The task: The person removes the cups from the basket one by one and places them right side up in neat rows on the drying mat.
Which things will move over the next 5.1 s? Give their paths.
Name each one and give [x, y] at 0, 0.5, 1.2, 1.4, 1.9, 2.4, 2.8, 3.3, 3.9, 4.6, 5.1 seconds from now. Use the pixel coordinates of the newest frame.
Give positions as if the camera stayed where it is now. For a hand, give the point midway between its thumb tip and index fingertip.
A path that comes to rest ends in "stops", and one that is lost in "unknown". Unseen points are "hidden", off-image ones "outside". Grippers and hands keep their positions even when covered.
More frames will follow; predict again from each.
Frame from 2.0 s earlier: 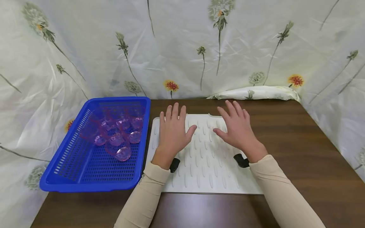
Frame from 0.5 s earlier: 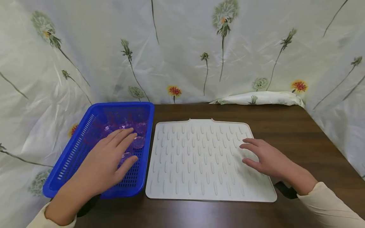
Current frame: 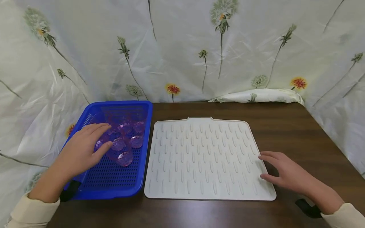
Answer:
pink translucent cup: [121, 154] [121, 154] [121, 154] [121, 154] [121, 154] [125, 154] [126, 155] [128, 156] [127, 154] [116, 128] [146, 112]
left hand: [122, 134] [109, 128] [120, 142] [124, 147] [127, 148] [133, 149] [138, 150] [140, 153] [139, 150] [131, 123] [159, 108]
right hand: [262, 166] [267, 180] [267, 180] [267, 180] [267, 180] [267, 180] [266, 179] stops

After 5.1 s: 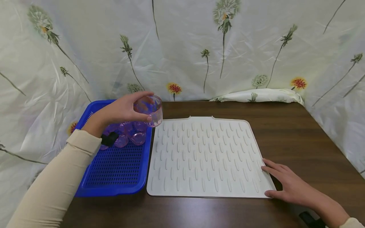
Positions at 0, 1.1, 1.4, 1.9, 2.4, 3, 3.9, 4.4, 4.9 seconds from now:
pink translucent cup: [149, 110] [188, 102] [189, 106] [198, 113] [210, 116] [227, 120] [237, 125] stops
left hand: [162, 106] [196, 99] [198, 103] [207, 109] [217, 113] [232, 116] [243, 121] [243, 122] [236, 112]

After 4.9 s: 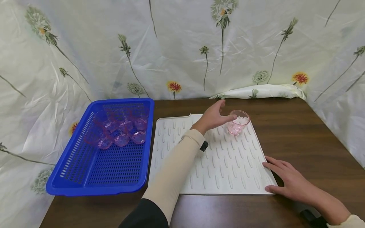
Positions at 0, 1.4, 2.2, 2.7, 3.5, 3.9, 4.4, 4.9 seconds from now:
left hand: [236, 109] [152, 110] [133, 119] [113, 128] [107, 133] [109, 133] [110, 129] [111, 130]

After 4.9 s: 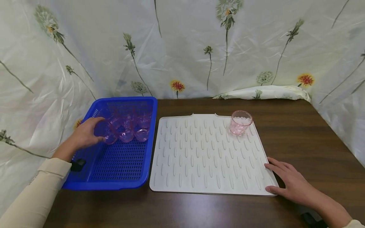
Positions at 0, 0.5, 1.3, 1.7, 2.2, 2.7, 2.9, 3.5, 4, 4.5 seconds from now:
pink translucent cup: [106, 132] [106, 132] [112, 129] [112, 130] [114, 130] [114, 131] [114, 130] [106, 125] [106, 105] [120, 90]
left hand: [115, 128] [114, 127] [122, 125] [124, 126] [126, 127] [126, 127] [126, 126] [119, 121] [116, 102] [131, 87]

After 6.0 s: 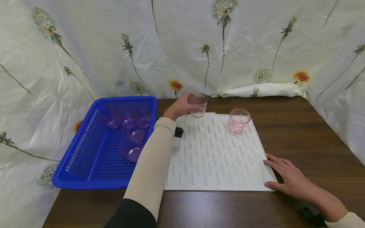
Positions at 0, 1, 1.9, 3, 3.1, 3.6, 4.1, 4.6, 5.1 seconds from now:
pink translucent cup: [198, 105] [215, 119] stops
left hand: [205, 103] [222, 117] [224, 119] [207, 108] [201, 106] [164, 115] [142, 129] [138, 140] [143, 145]

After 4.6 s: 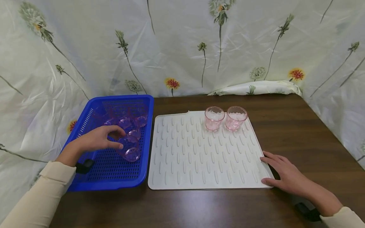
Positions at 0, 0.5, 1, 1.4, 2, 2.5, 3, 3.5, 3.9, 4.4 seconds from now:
pink translucent cup: [128, 150] [129, 149] [130, 149] [130, 149] [130, 150] [122, 141] [122, 115] [140, 104] [157, 90] [179, 99]
left hand: [135, 140] [140, 145] [142, 146] [142, 147] [142, 146] [134, 137] [136, 111] [153, 100] [169, 86] [189, 95]

